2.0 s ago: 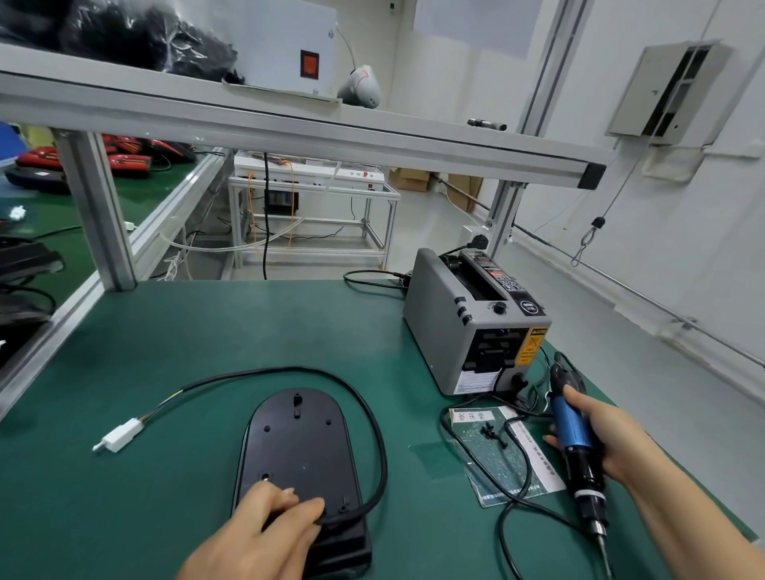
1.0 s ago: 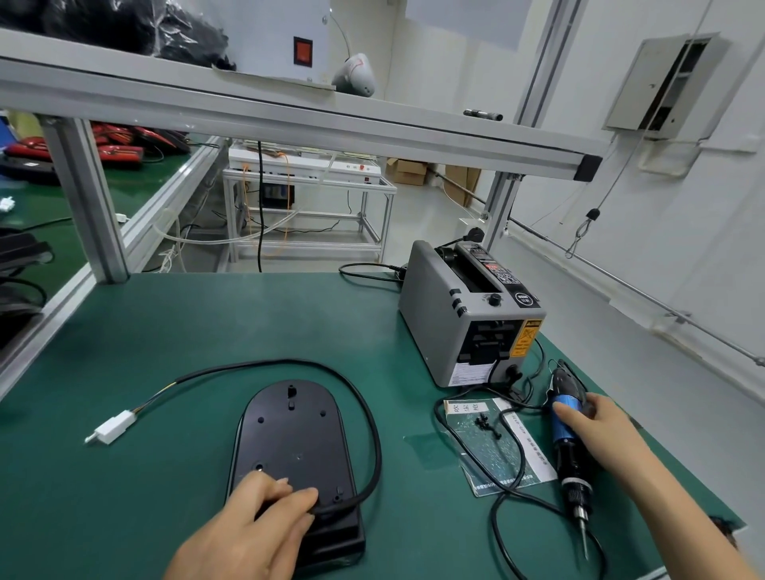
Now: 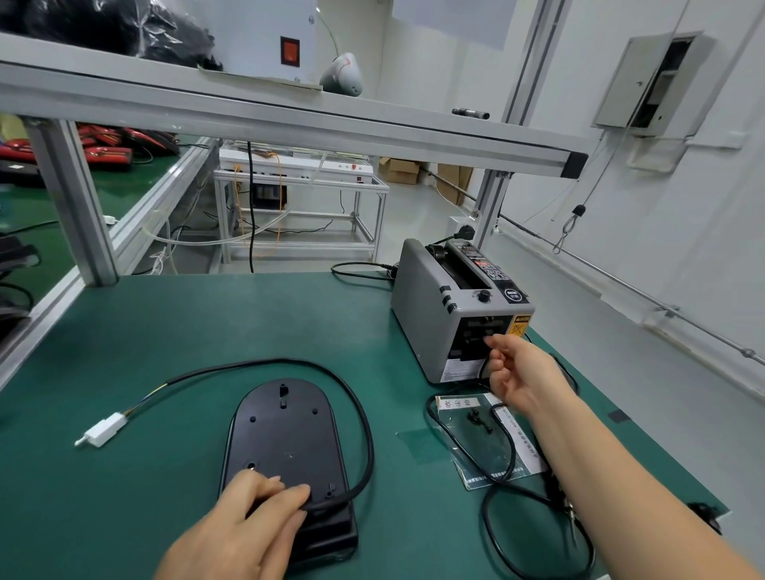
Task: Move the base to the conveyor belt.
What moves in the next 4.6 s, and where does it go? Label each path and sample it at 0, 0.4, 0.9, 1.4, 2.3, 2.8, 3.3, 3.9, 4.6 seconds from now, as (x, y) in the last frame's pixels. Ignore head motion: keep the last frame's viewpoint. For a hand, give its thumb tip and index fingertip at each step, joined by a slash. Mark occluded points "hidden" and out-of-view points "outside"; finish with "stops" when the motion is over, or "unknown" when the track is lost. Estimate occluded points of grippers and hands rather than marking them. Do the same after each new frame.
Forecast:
small piece of black tape: hidden hidden hidden hidden hidden hidden hidden (385, 381) (277, 441)
left hand: (305, 497)/(316, 500) (303, 496)/(314, 499) (304, 496)/(314, 500) (302, 492)/(316, 499) (302, 494)/(313, 498) (302, 491)/(316, 500) (303, 494)/(318, 503) (269, 464)/(287, 462) (224, 466)/(243, 445)
right hand: (486, 341)/(482, 342) (486, 333)/(481, 340) (488, 332)/(482, 338) (486, 332)/(483, 338) (488, 336)/(493, 341) (488, 335)/(485, 342) (489, 334)/(494, 339) (390, 392)/(395, 391) (281, 439)/(282, 439)

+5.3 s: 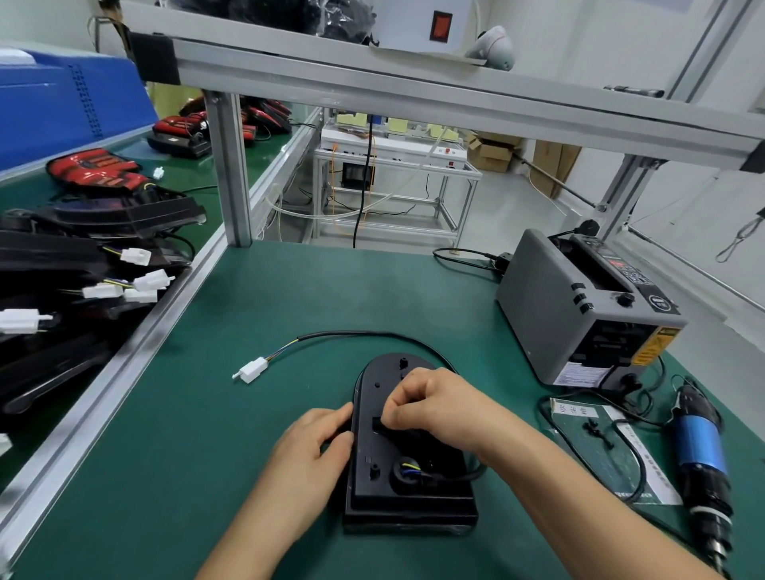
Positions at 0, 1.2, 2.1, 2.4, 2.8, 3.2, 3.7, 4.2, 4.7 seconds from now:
left hand: (350, 423)/(368, 390) (337, 483)/(378, 453) (337, 467)/(373, 444) (337, 470)/(372, 437) (335, 483)/(372, 441) (337, 526)/(370, 452) (337, 480)/(374, 437) (333, 469)/(378, 440) (325, 535)/(379, 457)
right hand: (376, 419)/(384, 425) (380, 412)/(388, 428) (380, 415)/(388, 427) (379, 414)/(386, 430) (380, 416)/(383, 427) (390, 407)/(385, 421) (426, 410)/(391, 406) (431, 416)/(395, 407) (431, 416)/(395, 407)

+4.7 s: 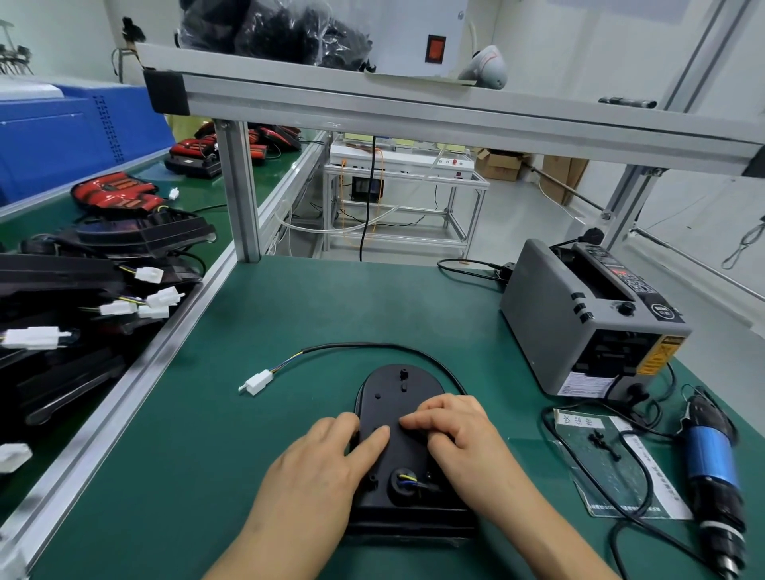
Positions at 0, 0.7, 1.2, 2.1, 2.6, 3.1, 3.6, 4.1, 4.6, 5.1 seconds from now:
left hand: (325, 545)/(379, 468) (317, 472)/(370, 438) (315, 463)/(367, 433) (304, 512)/(371, 436) (284, 484)/(345, 414) (324, 505)/(392, 449) (295, 346)/(309, 340) (304, 389)/(293, 395) (334, 447)/(324, 465) (320, 451)/(333, 470)
right hand: (430, 427)/(394, 418) (432, 428)/(396, 418) (429, 427)/(394, 419) (432, 428)/(395, 418) (457, 423)/(429, 411) (455, 437)/(440, 419) (466, 445)/(450, 416) (469, 439)/(468, 403) (462, 436)/(456, 398) (466, 433)/(466, 411)

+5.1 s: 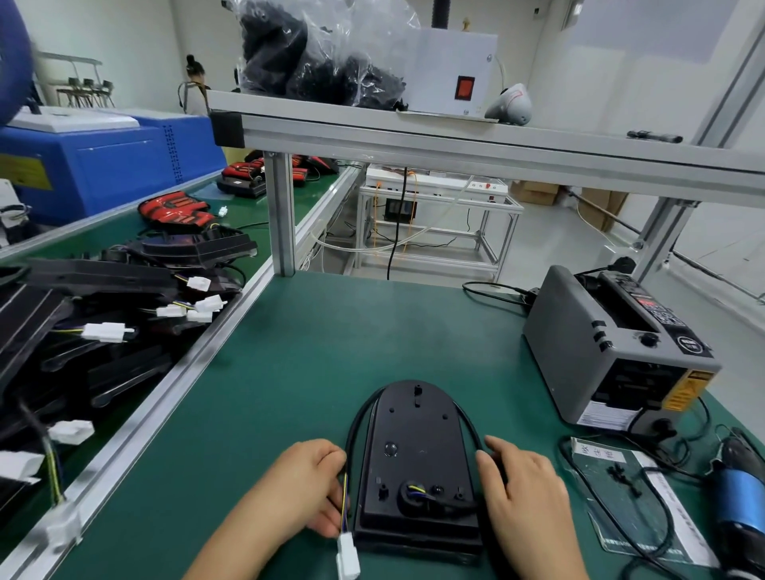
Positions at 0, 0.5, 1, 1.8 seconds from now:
black plastic base with cable: (418, 466) (425, 469) (442, 429) (434, 425)
small piece of black tape: (391, 448) (397, 454) (417, 417) (410, 411)
left hand: (336, 455)/(348, 474) (373, 467)/(377, 455) (394, 440)/(386, 400) (389, 434)/(390, 422)
right hand: (478, 451)/(479, 430) (458, 467)/(456, 443) (470, 431)/(474, 405) (467, 420)/(472, 395)

